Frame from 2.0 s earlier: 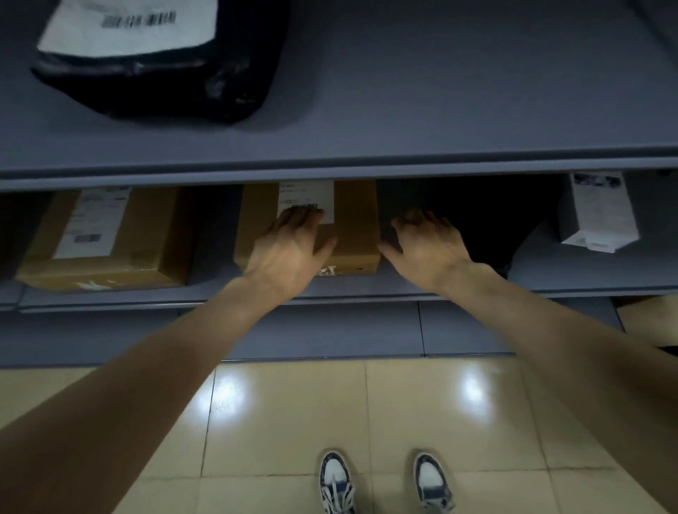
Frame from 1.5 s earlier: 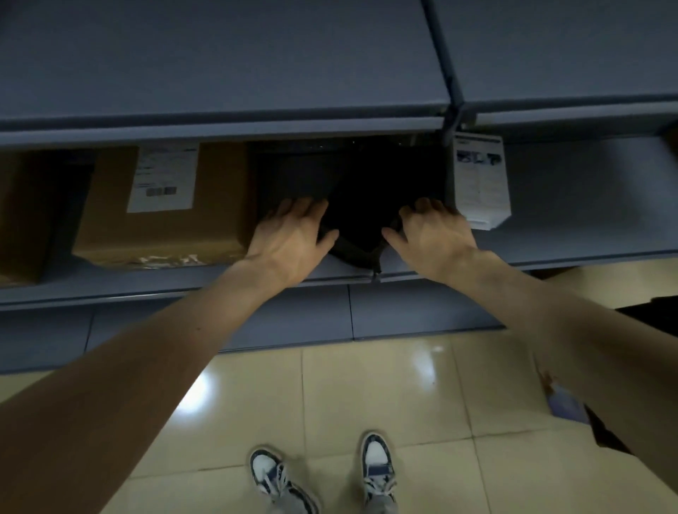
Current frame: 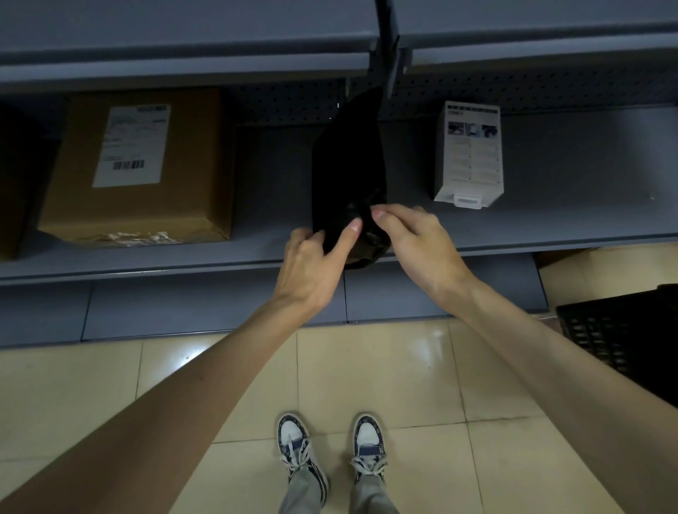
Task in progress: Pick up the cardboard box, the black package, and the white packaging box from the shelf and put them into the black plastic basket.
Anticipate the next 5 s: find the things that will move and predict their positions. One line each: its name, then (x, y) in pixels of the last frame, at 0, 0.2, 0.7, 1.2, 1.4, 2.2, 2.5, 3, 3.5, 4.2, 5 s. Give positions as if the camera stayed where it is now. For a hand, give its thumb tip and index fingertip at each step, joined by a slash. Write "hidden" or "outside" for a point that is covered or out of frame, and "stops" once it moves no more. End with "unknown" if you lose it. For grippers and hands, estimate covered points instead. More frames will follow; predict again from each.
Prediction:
black plastic package with label: (350, 180) (329, 179) (299, 188) (330, 201) (349, 208) (344, 232) (345, 234) (344, 235) (343, 226) (318, 171) (314, 170)
left hand: (356, 223)/(342, 255) (324, 221)/(315, 210) (273, 200)/(271, 190) (313, 232)/(309, 227) (331, 239)/(323, 232) (325, 282)/(330, 265) (325, 285)/(326, 265) (325, 285)/(328, 264) (318, 262)/(324, 255) (294, 195)/(277, 190) (266, 183)/(261, 163)
right hand: (380, 209)/(366, 204) (348, 216)/(339, 207) (356, 221)/(357, 216) (357, 215)/(363, 224) (372, 231)/(376, 246) (372, 272)/(370, 266) (373, 275)/(370, 260) (373, 276)/(369, 261) (369, 255)/(367, 258) (339, 189)/(350, 190) (305, 176)/(324, 166)

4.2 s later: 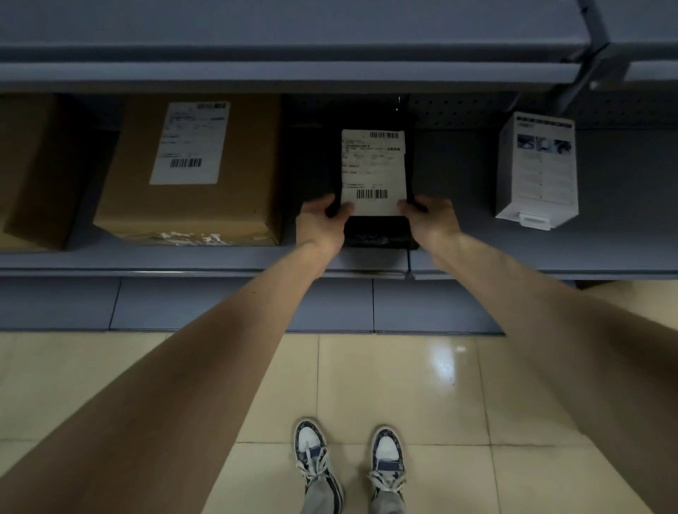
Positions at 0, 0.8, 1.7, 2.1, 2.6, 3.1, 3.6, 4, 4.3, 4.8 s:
white packaging box with hang tab: (538, 171) (538, 171) (538, 171) (542, 169) (582, 208) (564, 192) (544, 191) (541, 188) (525, 187) (537, 210)
left hand: (350, 203)/(330, 196) (333, 191)/(325, 169) (553, 214)/(520, 189) (547, 217)/(526, 177) (594, 275)/(565, 229) (585, 243)/(538, 236) (564, 234)/(569, 193) (587, 224)/(553, 202) (560, 224)/(530, 203) (523, 233)/(521, 218)
right hand: (396, 199)/(404, 200) (373, 185)/(389, 175) (604, 201)/(615, 202) (578, 203)/(573, 218) (626, 244)/(616, 267) (625, 224)/(604, 224) (580, 225)/(570, 213) (583, 226)/(567, 221) (583, 229)/(561, 226) (574, 237)/(560, 240)

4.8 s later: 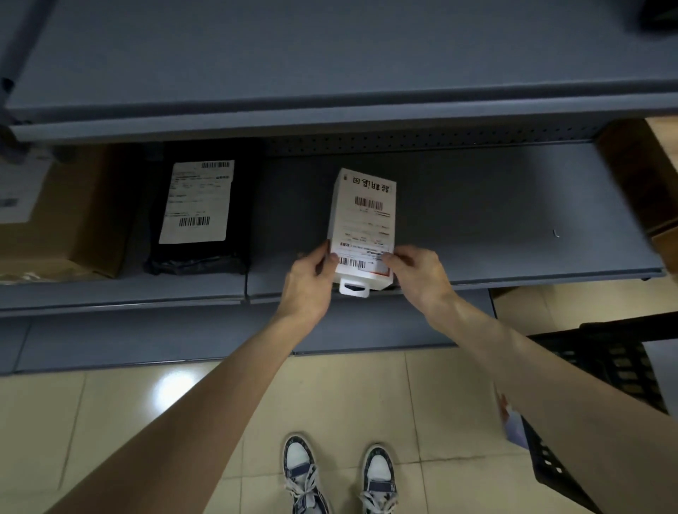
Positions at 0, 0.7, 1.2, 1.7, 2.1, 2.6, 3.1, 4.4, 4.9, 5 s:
white packaging box with hang tab: (363, 229) (369, 233) (363, 229) (366, 233) (363, 235) (359, 246) (359, 257) hidden hidden hidden
left hand: (332, 253)/(339, 239) (322, 249)/(313, 246) (338, 255)/(330, 261) (329, 232)/(299, 231) (352, 252)/(350, 258) (334, 245)/(340, 259) (335, 270)/(344, 259) unknown
right hand: (386, 254)/(380, 257) (393, 242)/(406, 230) (406, 202)/(412, 208) (413, 236)/(431, 228) (406, 220)/(412, 218) (386, 257)/(378, 245) (379, 267)/(383, 258) unknown

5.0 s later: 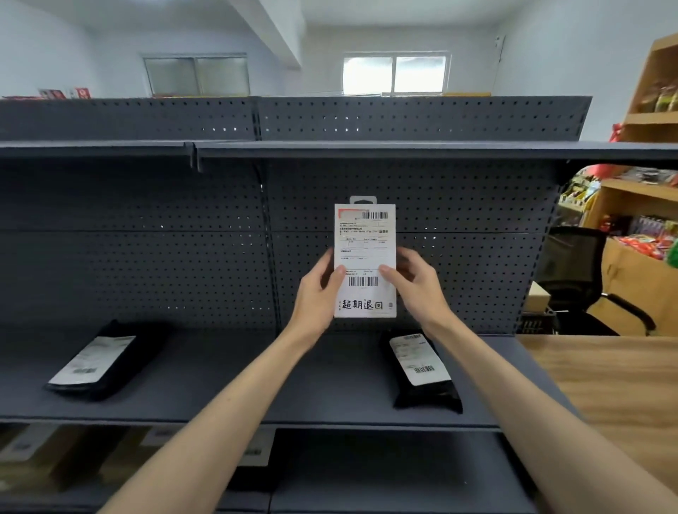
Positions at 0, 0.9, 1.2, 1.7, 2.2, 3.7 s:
white packaging box with hang tab: (366, 260) (480, 252) (645, 294) outside outside outside
left hand: (342, 269)/(341, 247) (453, 256)/(462, 237) (593, 291)/(611, 267) outside outside outside
right hand: (383, 267)/(386, 248) (557, 279)/(572, 301) outside unknown

